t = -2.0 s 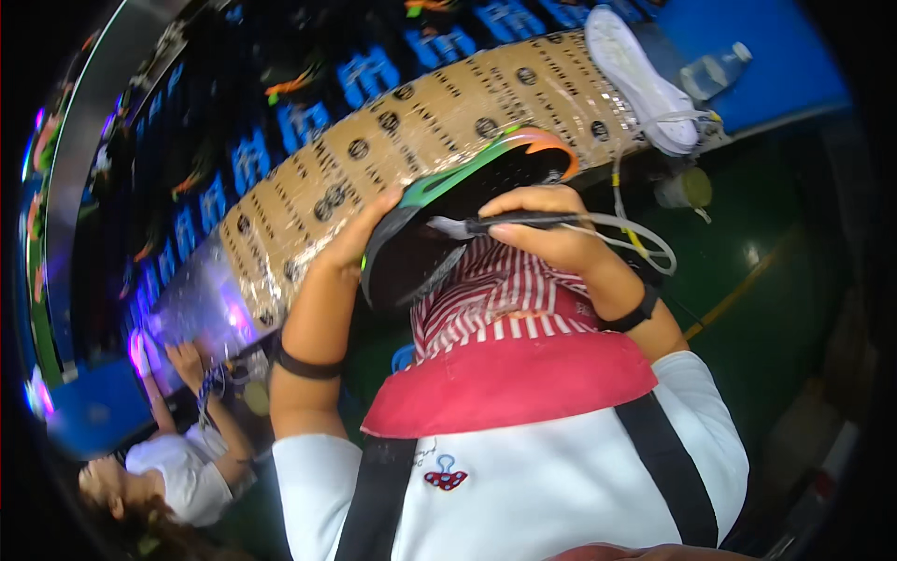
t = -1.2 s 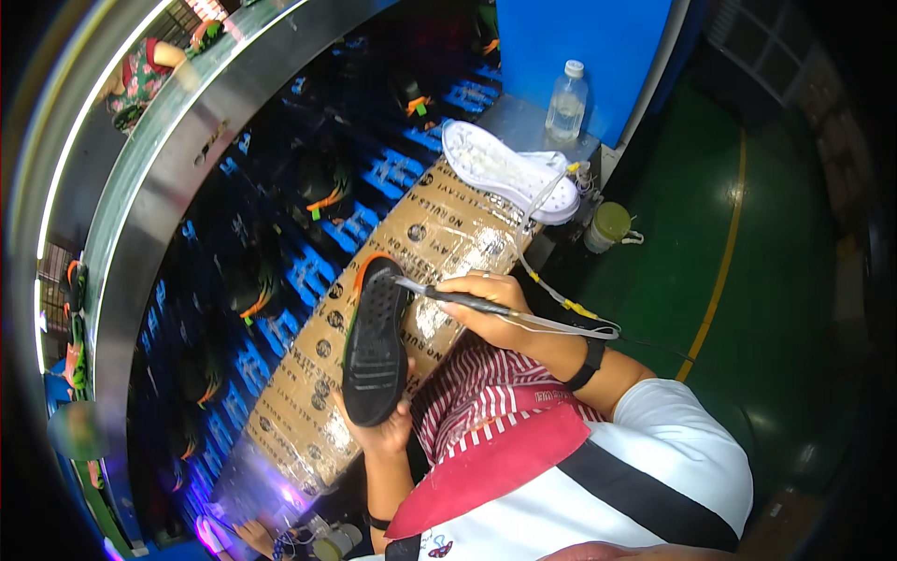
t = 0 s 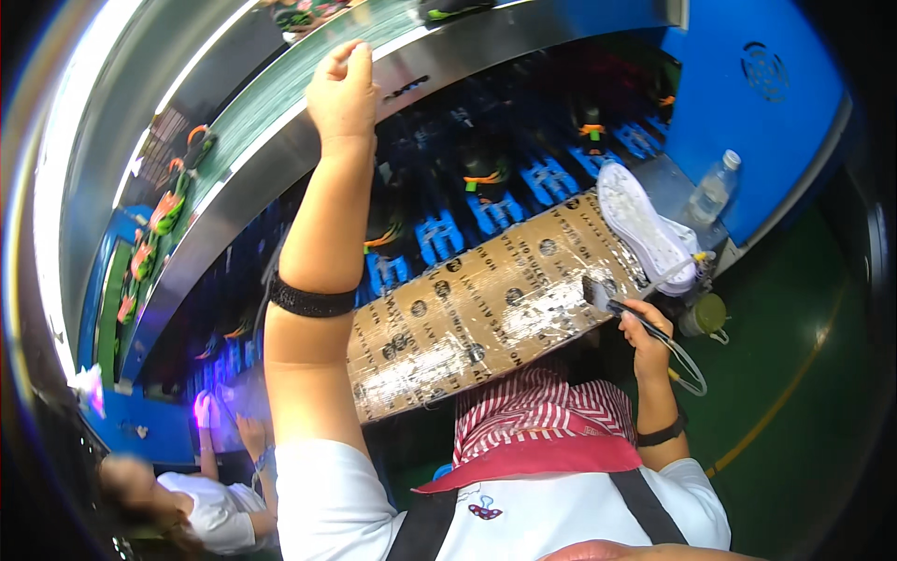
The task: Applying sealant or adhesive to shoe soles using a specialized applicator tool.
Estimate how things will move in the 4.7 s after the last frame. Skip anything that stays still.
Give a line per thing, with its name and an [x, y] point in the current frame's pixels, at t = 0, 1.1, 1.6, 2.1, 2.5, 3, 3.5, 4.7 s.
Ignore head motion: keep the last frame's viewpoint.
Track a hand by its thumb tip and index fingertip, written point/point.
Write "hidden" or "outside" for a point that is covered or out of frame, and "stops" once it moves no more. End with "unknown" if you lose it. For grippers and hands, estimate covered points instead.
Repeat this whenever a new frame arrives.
black glue applicator brush with tube: [631, 313] [568, 294] [599, 274] [545, 298] [497, 336] [496, 355] [465, 394] [481, 368]
black sole with orange and green trim: [168, 210] [172, 191] [254, 258] [445, 340] [446, 338] [460, 344] [466, 342] [463, 334]
left hand: [362, 49]/[360, 48] [185, 195]/[166, 198] [274, 345]/[249, 332] [429, 414]/[429, 395] [423, 366]/[453, 352] [440, 368]/[479, 354] [446, 376]/[483, 362] [448, 366]/[479, 352]
right hand: [625, 315]/[625, 303] [561, 298]/[561, 286] [604, 273]/[598, 261] [557, 296]/[544, 287] [501, 335]/[491, 325] [486, 361]/[484, 345] [464, 391]/[455, 378] [474, 375]/[474, 358]

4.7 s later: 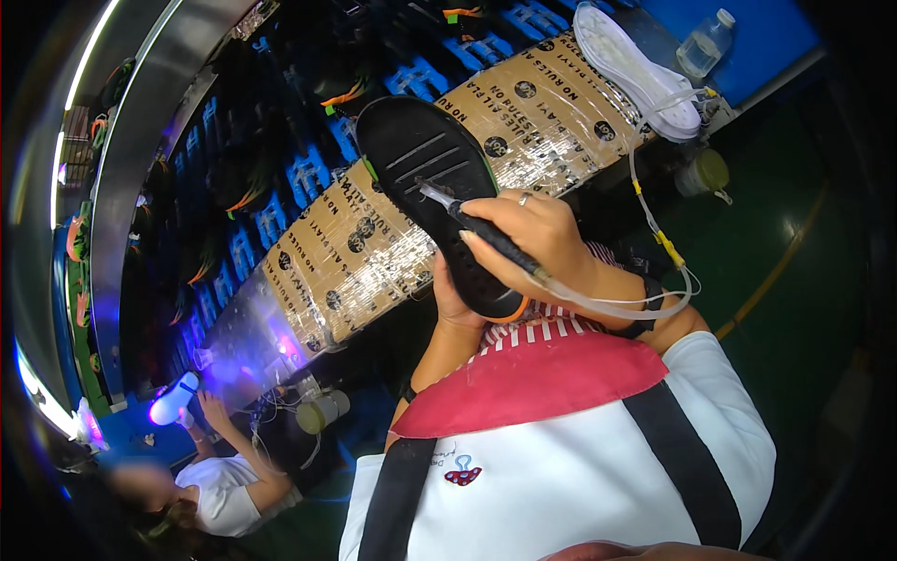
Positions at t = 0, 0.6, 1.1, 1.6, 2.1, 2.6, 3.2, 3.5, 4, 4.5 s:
black glue applicator brush with tube: [484, 230] [480, 289] [493, 277] [500, 294] [504, 288] [502, 289] [515, 304] [520, 296] [535, 176] [512, 178]
black sole with orange and green trim: [440, 203] [411, 188] [370, 197] [375, 186] [421, 171] [500, 186] [502, 222] [482, 207] [406, 218] [451, 221]
left hand: [431, 245]/[466, 221] [407, 249]/[462, 203] [376, 237]/[422, 193] [359, 243]/[431, 197] [384, 231]/[421, 200] [423, 217]/[455, 209] [447, 225]/[469, 228] [426, 215]/[452, 218] [364, 238]/[409, 203] [409, 254]/[470, 216]
right hand: [475, 242]/[473, 217] [473, 290]/[465, 273] [483, 303]/[467, 280] [492, 312]/[474, 287] [502, 319]/[482, 300] [500, 300]/[484, 285] [517, 321]/[494, 308] [516, 312]/[498, 295] [543, 189]/[527, 160] [498, 188]/[494, 174]

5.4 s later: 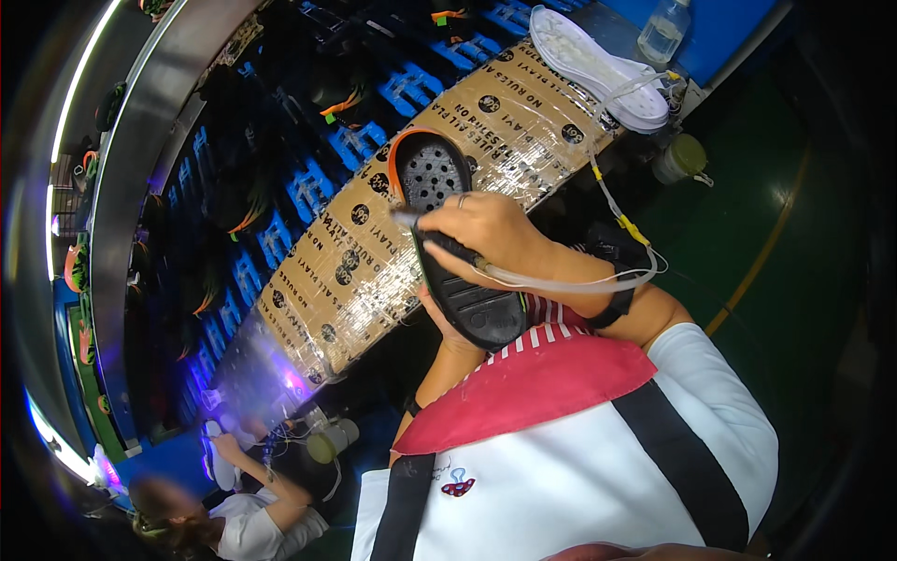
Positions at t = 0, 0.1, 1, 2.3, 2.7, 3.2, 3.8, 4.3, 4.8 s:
black glue applicator brush with tube: [446, 241] [446, 250] [453, 285] [481, 321] [495, 328] [485, 318] [502, 326] [489, 258] [493, 230]
black sole with orange and green trim: [451, 238] [444, 236] [389, 216] [348, 226] [405, 211] [440, 225] [446, 254] [448, 249] [439, 226]
left hand: [413, 283]/[450, 239] [409, 285]/[444, 241] [369, 277]/[425, 212] [321, 295]/[373, 214] [328, 269]/[377, 216] [372, 239]/[411, 217] [397, 227]/[427, 229] [399, 242]/[428, 232] [385, 238]/[429, 212]
right hand: [438, 243]/[432, 225] [435, 257]/[434, 240] [440, 298]/[428, 273] [473, 343]/[452, 325] [488, 345]/[467, 332] [489, 344]/[466, 334] [497, 337]/[476, 330] [478, 281]/[466, 263] [481, 235]/[475, 214]

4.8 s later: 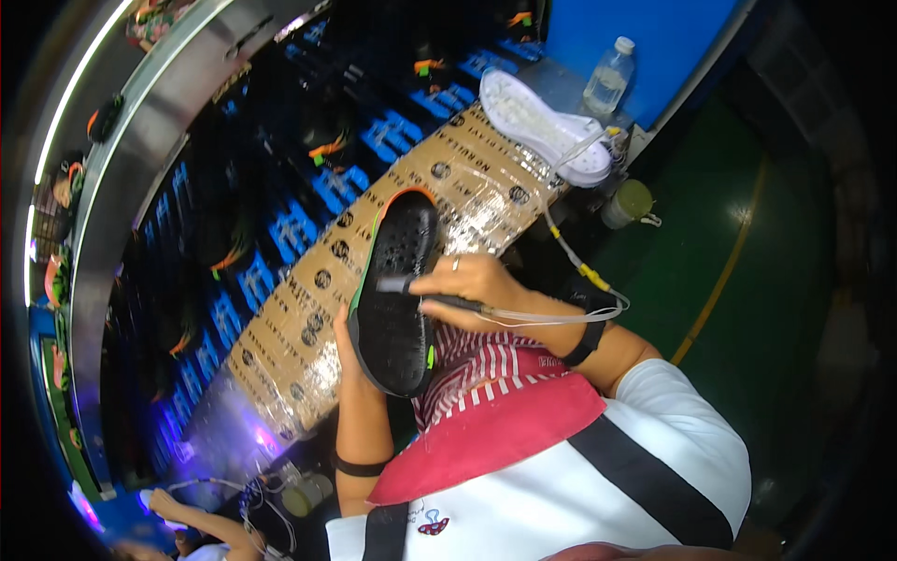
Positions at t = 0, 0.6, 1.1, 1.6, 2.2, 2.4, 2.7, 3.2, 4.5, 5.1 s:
black glue applicator brush with tube: [443, 295] [534, 215] [558, 221] [569, 221] [577, 217] [577, 220] [569, 222] [550, 231] [545, 232] [532, 245]
black sole with orange and green trim: [395, 292] [355, 217] outside outside outside outside outside outside hidden hidden
black sole with orange and green trim: hidden [52, 262] [52, 262] [52, 262] [52, 262] [52, 262] [52, 262] [63, 257] [352, 278] [373, 276]
left hand: [346, 304]/[386, 279] [288, 288]/[334, 234] outside outside outside outside outside [77, 243]/[51, 263] [339, 321]/[357, 299] [361, 317]/[410, 283]
right hand: [432, 299]/[425, 281] [518, 216]/[514, 203] [543, 220]/[539, 208] [555, 220]/[550, 210] [567, 216]/[562, 208] [566, 218]/[560, 209] [564, 222]/[558, 215] [537, 230]/[531, 222] [552, 226]/[541, 218] [530, 249]/[521, 236]

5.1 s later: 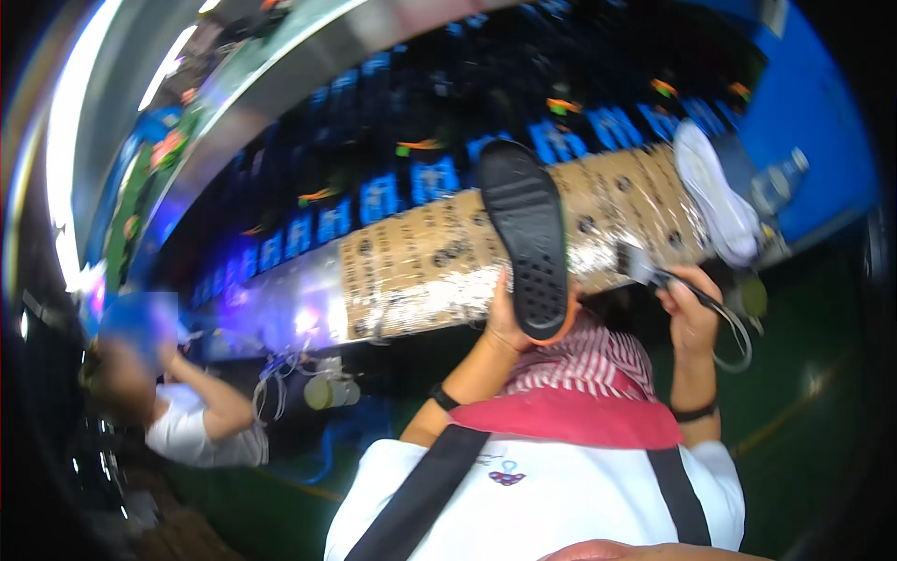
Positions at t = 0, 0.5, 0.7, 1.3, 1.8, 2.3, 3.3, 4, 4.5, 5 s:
black glue applicator brush with tube: [676, 283] [604, 282] [587, 323] [599, 308] [587, 315] [577, 352] [583, 360] [584, 354] [590, 365] [616, 310]
black sole with orange and green trim: [528, 238] [569, 274] [564, 270] [550, 258] [540, 243] [518, 237] [534, 226] [601, 267] [601, 296] [532, 220]
left hand: [501, 266]/[558, 261] [553, 300]/[587, 294] unknown
right hand: [673, 286]/[670, 272] [598, 283]/[604, 263] [580, 317]/[581, 299] [587, 312]/[590, 292] [580, 320]/[582, 299] [566, 358]/[566, 336] [571, 377]/[562, 352] [575, 367]/[567, 348] [579, 380]/[571, 361] [610, 330]/[605, 304]

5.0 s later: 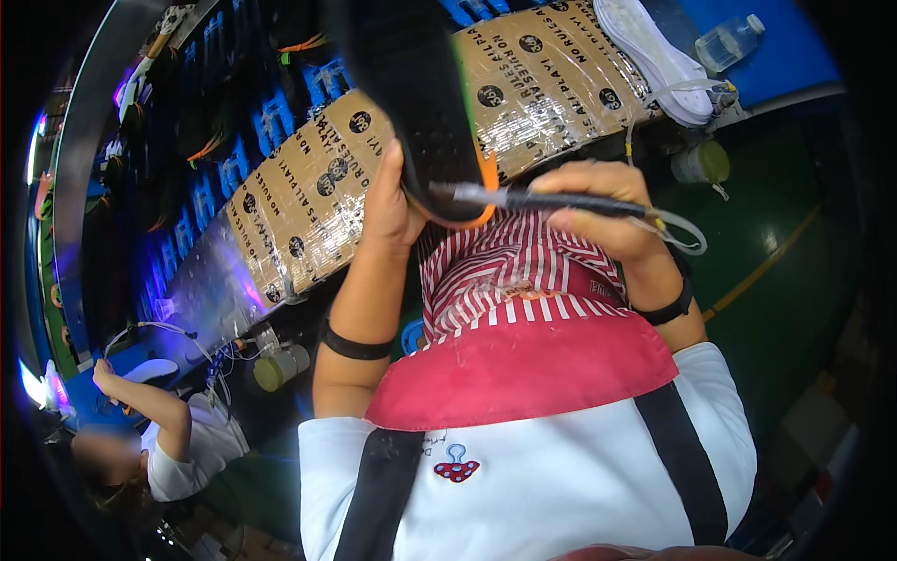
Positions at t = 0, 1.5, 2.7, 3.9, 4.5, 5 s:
black glue applicator brush with tube: [554, 201] [513, 144] [489, 190] [486, 263] [505, 269] [517, 266]
black sole with orange and green trim: [418, 105] [476, 169] [446, 139] [356, 120] [389, 110] [471, 130]
left hand: [397, 143]/[425, 126] [427, 202]/[483, 182] [400, 202]/[459, 165] [330, 188]/[403, 115] [315, 181]/[386, 116] [360, 156]/[423, 123]
right hand: [551, 228]/[537, 194] [496, 141]/[503, 115] [474, 192]/[475, 161] [473, 281]/[455, 250] [494, 288]/[474, 266] [508, 290]/[487, 271]

